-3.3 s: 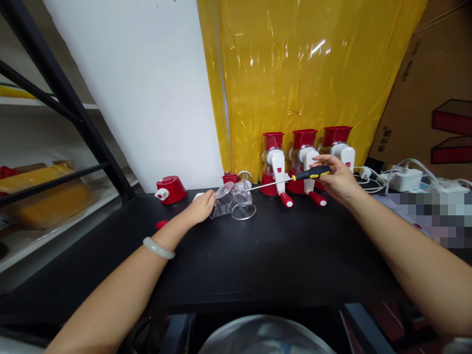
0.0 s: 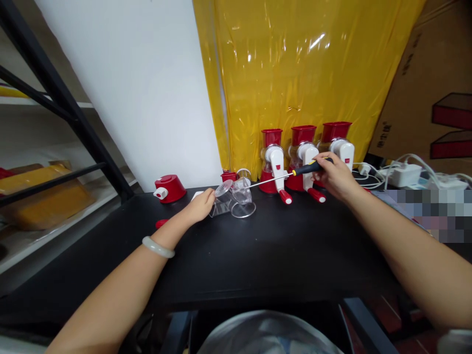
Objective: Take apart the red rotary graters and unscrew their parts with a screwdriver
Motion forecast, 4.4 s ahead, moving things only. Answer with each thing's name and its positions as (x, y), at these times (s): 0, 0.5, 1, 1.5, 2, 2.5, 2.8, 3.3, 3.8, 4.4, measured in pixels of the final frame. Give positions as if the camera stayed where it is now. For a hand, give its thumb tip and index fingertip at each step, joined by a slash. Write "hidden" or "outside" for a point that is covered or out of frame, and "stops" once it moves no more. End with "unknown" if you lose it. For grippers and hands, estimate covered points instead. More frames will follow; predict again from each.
right hand: (316, 159)/(318, 160) (317, 156)/(316, 161) (321, 154)/(317, 162) (320, 155)/(317, 161) (321, 158)/(319, 161) (323, 157)/(320, 160) (316, 163)/(319, 159) (315, 156)/(316, 161) (324, 151)/(318, 162) (323, 153)/(318, 161)

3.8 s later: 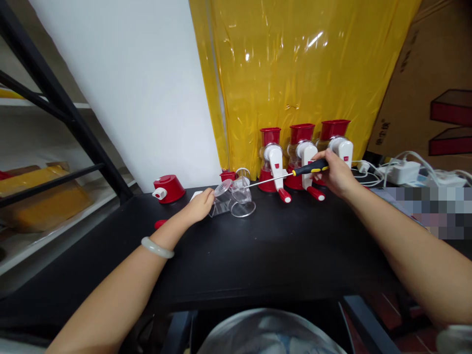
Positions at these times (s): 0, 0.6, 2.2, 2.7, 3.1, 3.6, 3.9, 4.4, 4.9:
left hand: (215, 192)/(216, 198) (215, 192)/(216, 199) (215, 192)/(216, 198) (215, 192)/(216, 198) (215, 192)/(217, 198) (218, 187)/(218, 183) (232, 200)/(225, 187) stops
right hand: (323, 150)/(316, 160) (322, 152)/(317, 160) (315, 164)/(317, 158) (313, 158)/(315, 161) (323, 152)/(316, 160) (311, 161)/(314, 162) (320, 154)/(310, 166) (315, 165)/(315, 160) (310, 159)/(309, 165)

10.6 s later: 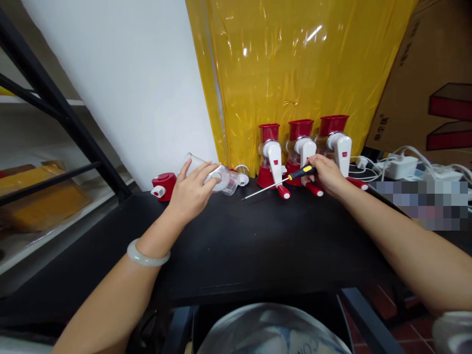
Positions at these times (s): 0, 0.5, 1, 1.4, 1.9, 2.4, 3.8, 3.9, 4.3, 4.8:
black and yellow screwdriver: (285, 180) (286, 179) (293, 173) (292, 172) (292, 170) (292, 172) (287, 173) stops
clear plastic grater housing: (215, 177) (217, 182) (225, 198) (227, 202) (226, 203) (230, 201) stops
left hand: (214, 189)/(224, 185) (221, 194)/(223, 185) (232, 203)/(218, 196) (233, 204)/(219, 185) (242, 205)/(247, 186) stops
right hand: (308, 159)/(308, 164) (307, 159)/(309, 164) (315, 155)/(317, 158) (316, 154)/(318, 157) (317, 151)/(319, 157) (314, 153)/(317, 158) (312, 160)/(311, 160) stops

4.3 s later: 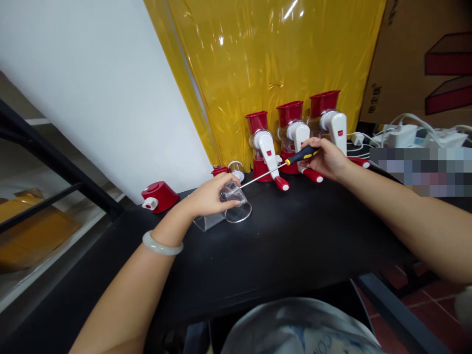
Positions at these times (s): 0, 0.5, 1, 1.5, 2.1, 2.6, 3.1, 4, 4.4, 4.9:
right hand: (309, 146)/(309, 146) (306, 144)/(309, 146) (310, 144)/(309, 145) (304, 143)/(306, 145) (303, 139)/(305, 147) (314, 131)/(307, 145) (312, 147)/(309, 142) (314, 130)/(308, 145) (309, 152)/(310, 142) (300, 144)/(306, 147)

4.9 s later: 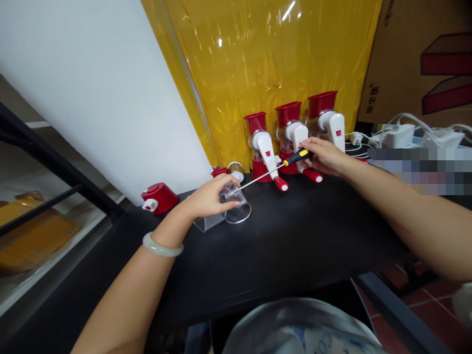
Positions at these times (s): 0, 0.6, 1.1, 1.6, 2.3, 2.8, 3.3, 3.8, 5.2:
right hand: (298, 145)/(304, 148) (301, 138)/(302, 148) (307, 144)/(306, 145) (305, 153)/(305, 141) (310, 143)/(310, 141) (306, 147)/(307, 142) (301, 149)/(306, 144) (299, 142)/(304, 149) (302, 149)/(305, 142)

